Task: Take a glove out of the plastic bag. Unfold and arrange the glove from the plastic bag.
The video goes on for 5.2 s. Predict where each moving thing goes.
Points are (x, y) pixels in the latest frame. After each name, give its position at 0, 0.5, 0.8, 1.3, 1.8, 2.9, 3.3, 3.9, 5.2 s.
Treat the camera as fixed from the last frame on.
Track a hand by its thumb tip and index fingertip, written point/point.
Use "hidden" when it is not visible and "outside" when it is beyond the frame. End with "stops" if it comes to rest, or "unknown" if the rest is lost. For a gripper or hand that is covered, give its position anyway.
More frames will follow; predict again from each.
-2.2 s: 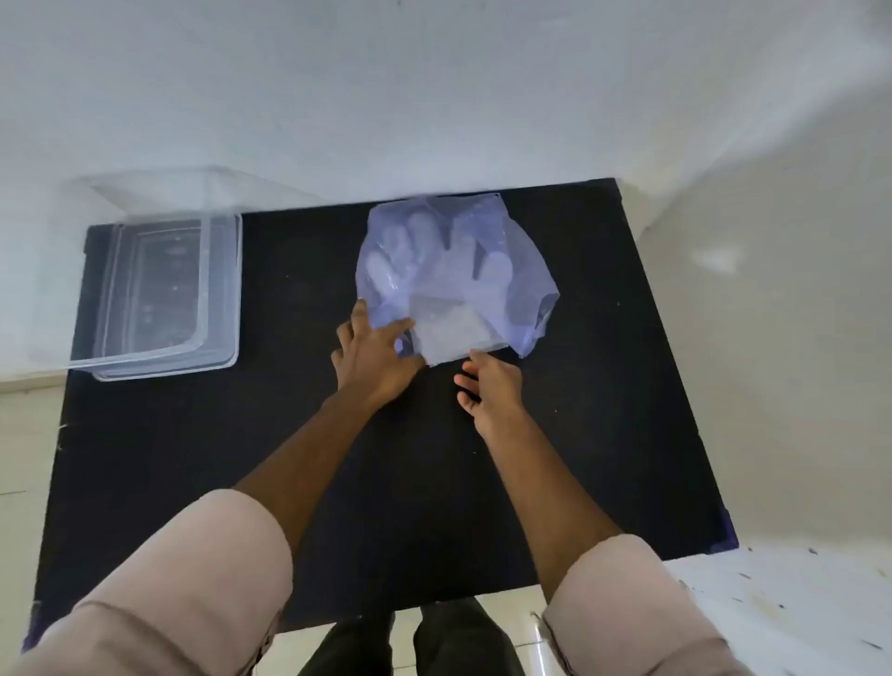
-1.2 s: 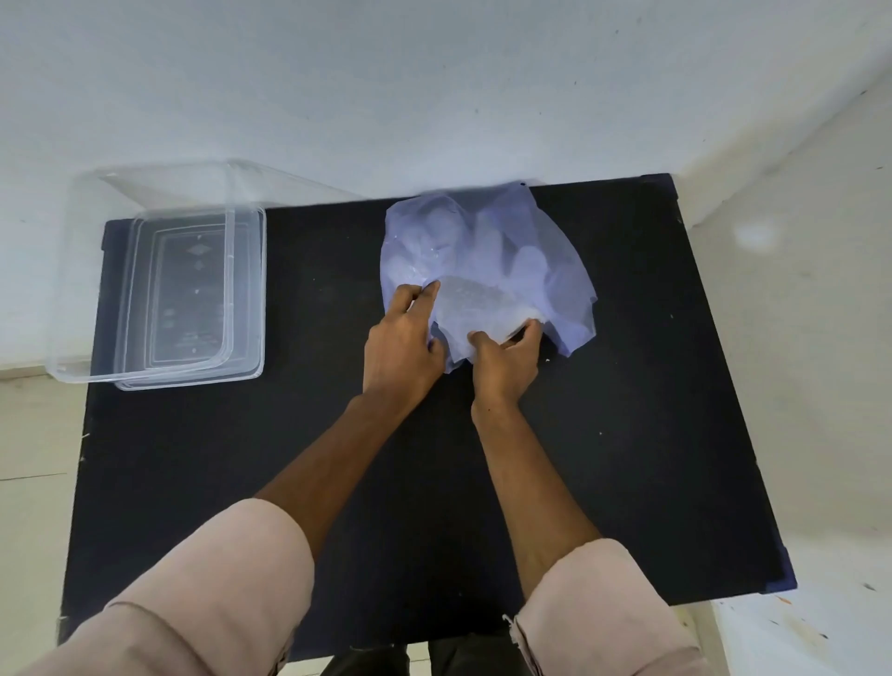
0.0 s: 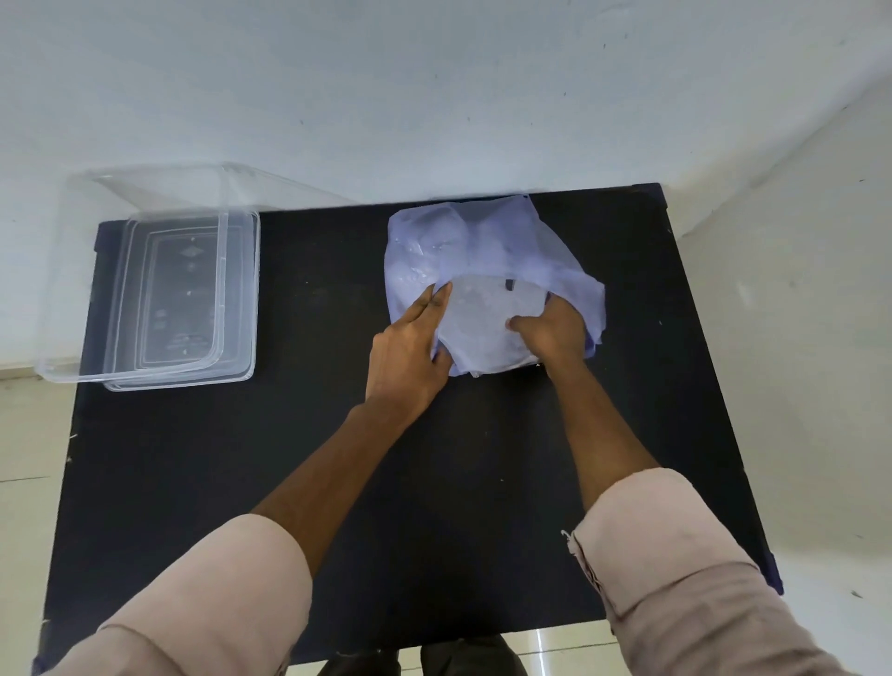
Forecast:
purple translucent plastic bag: (491, 262) (485, 269) (486, 278) (482, 293) (473, 300) (392, 397) stops
clear disposable plastic glove: (488, 307) (486, 312) (487, 315) (482, 319) (493, 398) (354, 538) (351, 520) (351, 518) (347, 531)
clear disposable plastic glove: (488, 309) (486, 315) (487, 318) (482, 322) (492, 401) (355, 541) (349, 524) (349, 521) (345, 535)
left hand: (435, 352)/(445, 285) (437, 358)/(442, 289) (439, 363)/(441, 295) (444, 369)/(441, 308) (435, 343)/(425, 312) (312, 553)/(308, 566) (311, 562)/(290, 532) (291, 553)/(275, 512) (289, 603)/(293, 623)
right hand: (511, 317)/(541, 301) (509, 307)/(514, 317) (510, 313)/(499, 319) (476, 336)/(477, 333) (510, 425)/(516, 410) (375, 616)/(400, 614) (340, 573)/(351, 544) (340, 578)/(350, 543) (288, 664)/(321, 606)

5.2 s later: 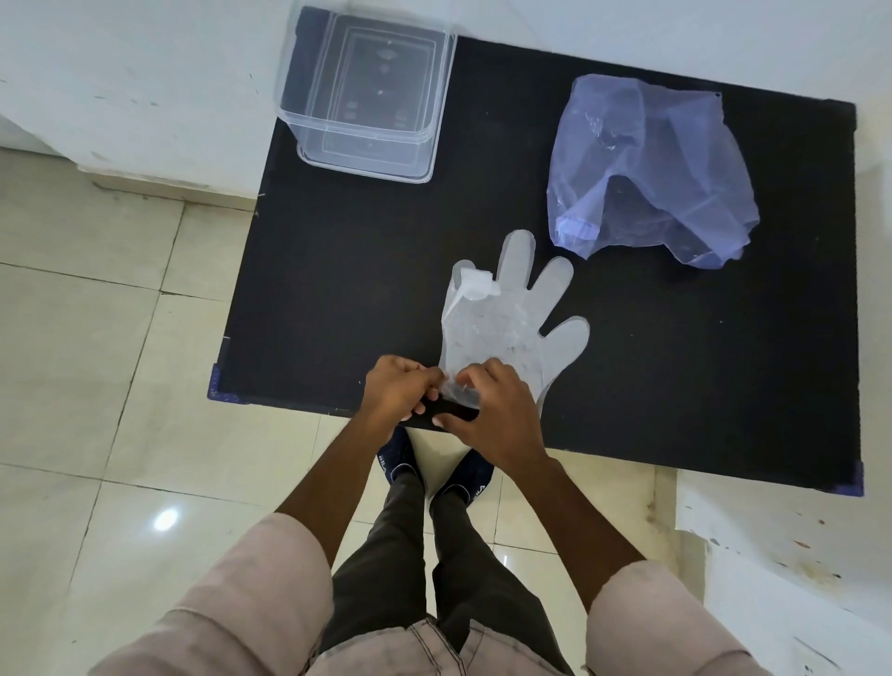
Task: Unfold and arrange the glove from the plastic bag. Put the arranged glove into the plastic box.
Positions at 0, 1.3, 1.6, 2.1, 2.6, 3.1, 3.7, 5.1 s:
clear disposable plastic glove: (502, 328) (496, 326) (492, 321) (508, 318) (502, 309) (505, 301) (558, 233) (608, 111)
clear disposable plastic glove: (499, 330) (494, 329) (480, 337) (460, 346) (471, 331) (469, 332) (479, 323) (476, 328)
left hand: (439, 373)/(438, 390) (458, 358)/(451, 376) (436, 368)/(433, 375) (408, 348)/(409, 355) (481, 373)/(462, 322) (474, 389)/(462, 341) (476, 389)/(465, 336) outside
right hand: (433, 416)/(460, 386) (465, 358)/(454, 367) (483, 345)/(472, 360) (546, 296)/(539, 297) (538, 285)/(528, 286) (546, 270)/(535, 270) (619, 180)/(614, 181) outside/(744, 23)

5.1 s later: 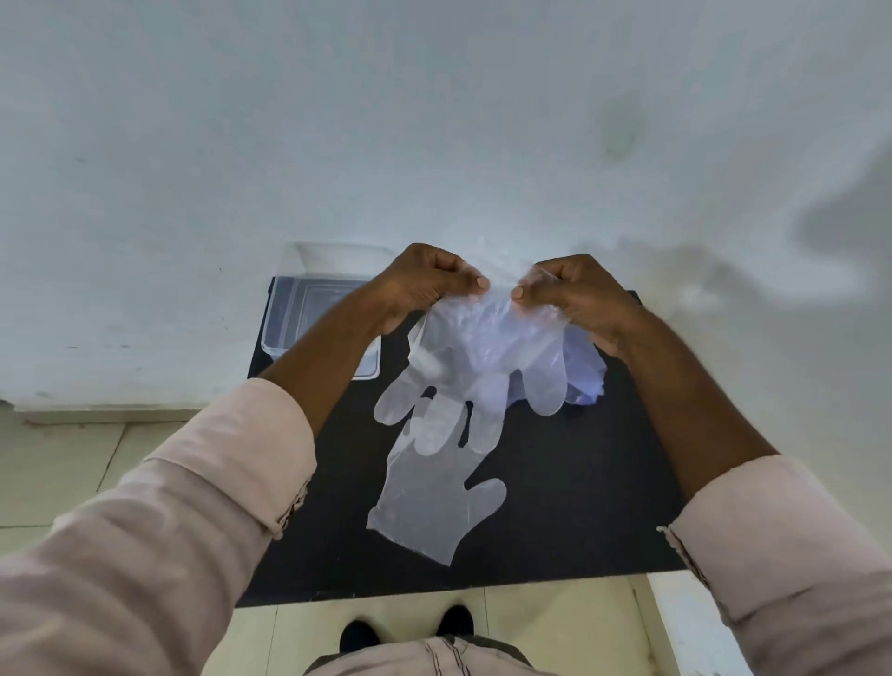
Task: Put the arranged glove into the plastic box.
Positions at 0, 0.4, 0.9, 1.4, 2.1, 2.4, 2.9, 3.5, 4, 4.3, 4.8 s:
clear disposable plastic glove: (481, 342) (492, 280) (501, 276) (509, 275) (562, 292) (544, 271) (523, 259) (416, 238) (315, 220) (304, 186) (326, 282)
left hand: (485, 281)/(484, 285) (415, 257)/(422, 280) (411, 288)/(418, 297) (418, 293)/(411, 269) (549, 234)/(545, 227) (530, 216)/(526, 218) (512, 205)/(515, 205) (373, 189)/(383, 193) (280, 147)/(289, 152) (264, 134)/(277, 141) (312, 291)/(314, 302)
right hand: (513, 293)/(527, 304) (541, 226)/(546, 230) (555, 230)/(558, 235) (559, 238)/(561, 242) (565, 250)/(561, 251) (588, 249)/(590, 251) (573, 214)/(577, 216) (448, 183)/(441, 189) (344, 162)/(333, 163) (335, 147)/(325, 151) (331, 297)/(334, 309)

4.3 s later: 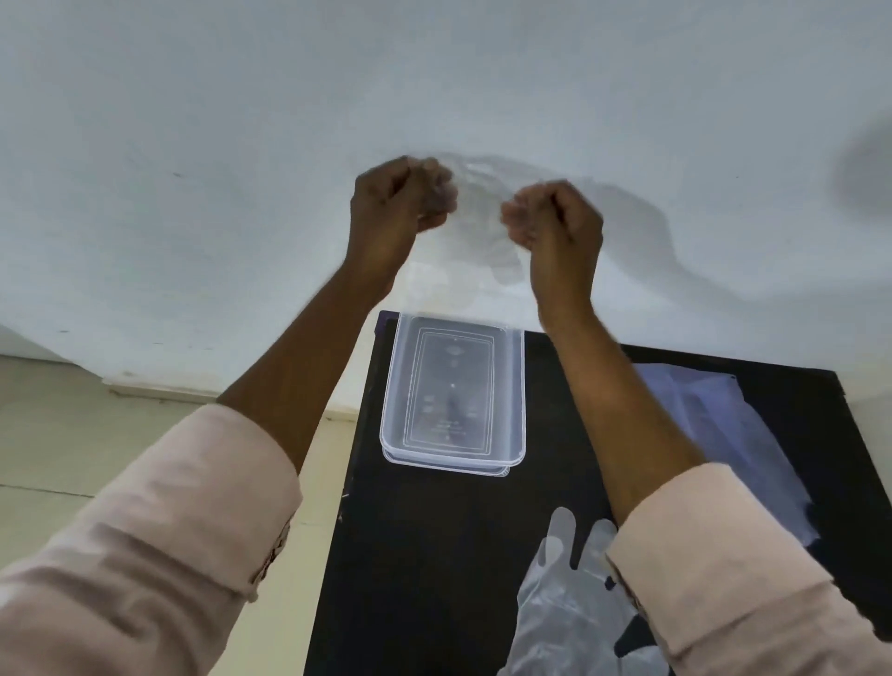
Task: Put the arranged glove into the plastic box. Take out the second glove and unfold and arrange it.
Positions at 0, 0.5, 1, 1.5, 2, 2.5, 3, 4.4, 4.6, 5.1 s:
clear disposable plastic glove: (467, 244) (457, 346) (454, 386) (457, 387) (458, 386) (450, 392) stops
left hand: (431, 175)/(448, 187) (445, 367)/(443, 376) (433, 443)/(431, 424) (426, 440)/(439, 422) (418, 448)/(432, 428) (448, 408)/(455, 400) (548, 415)/(554, 410) (537, 670)/outside (557, 652)/(545, 637) (579, 613)/(561, 592)
right hand: (532, 201)/(519, 210) (468, 378)/(469, 391) (468, 434)/(467, 419) (464, 432)/(460, 433) (453, 446)/(450, 451) (468, 397)/(464, 402) (592, 407)/(583, 404) outside outside outside/(637, 663)

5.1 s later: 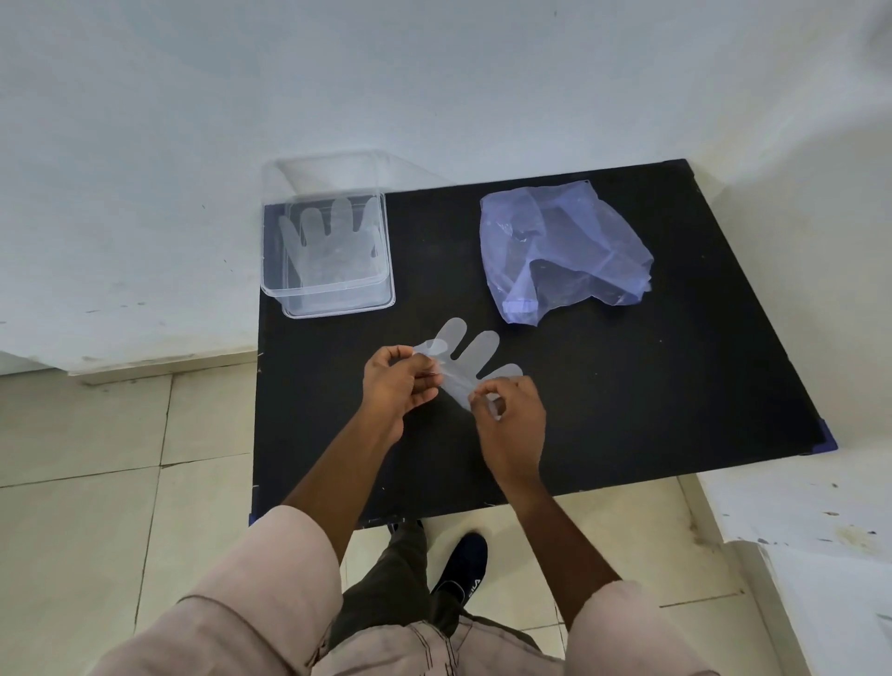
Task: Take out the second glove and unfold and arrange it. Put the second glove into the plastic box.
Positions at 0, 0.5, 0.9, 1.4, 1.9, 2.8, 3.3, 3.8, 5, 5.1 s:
clear disposable plastic glove: (460, 374) (479, 315) (490, 321) (481, 314) (474, 307) (383, 264) (300, 185) (269, 78) (334, 238) (335, 240)
left hand: (429, 355)/(419, 350) (439, 358)/(409, 291) (464, 302)/(442, 255) (404, 230)/(431, 249) (432, 241)/(441, 250) (334, 172)/(342, 182) (240, 79)/(246, 82) (192, 9)/(202, 7) (321, 264)/(325, 265) (322, 272)/(327, 269)
right hand: (473, 392)/(487, 383) (516, 252)/(522, 259) (510, 233)/(516, 239) (518, 235)/(522, 237) (507, 234)/(509, 237) (412, 183)/(412, 181) (309, 86)/(303, 78) (271, 11)/(279, 18) (333, 257)/(336, 257) (334, 262)/(338, 260)

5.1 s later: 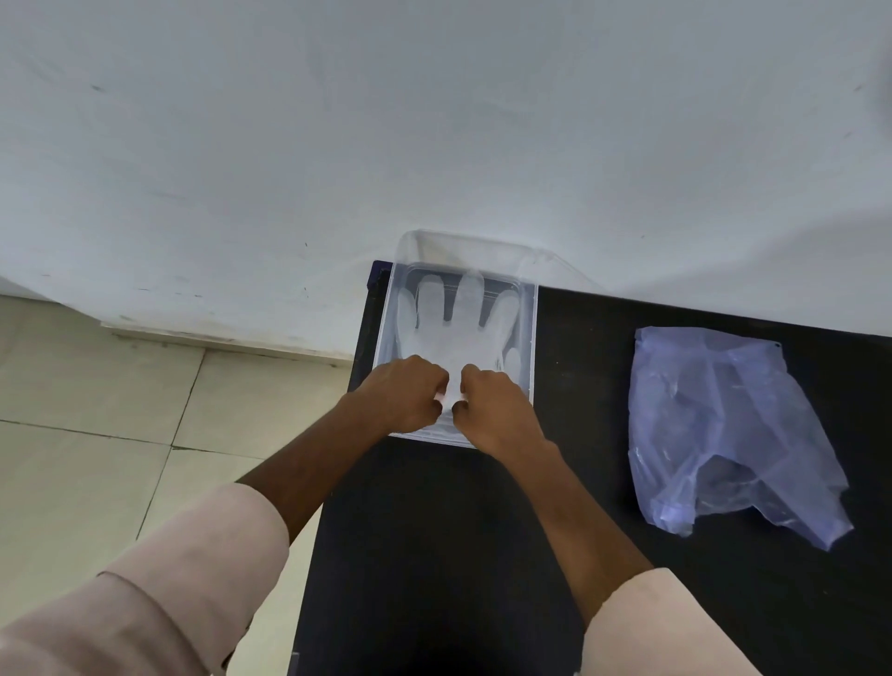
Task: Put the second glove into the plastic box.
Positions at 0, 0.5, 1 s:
right hand: (461, 399)/(466, 392) (454, 371)/(470, 353) (475, 370)/(477, 355)

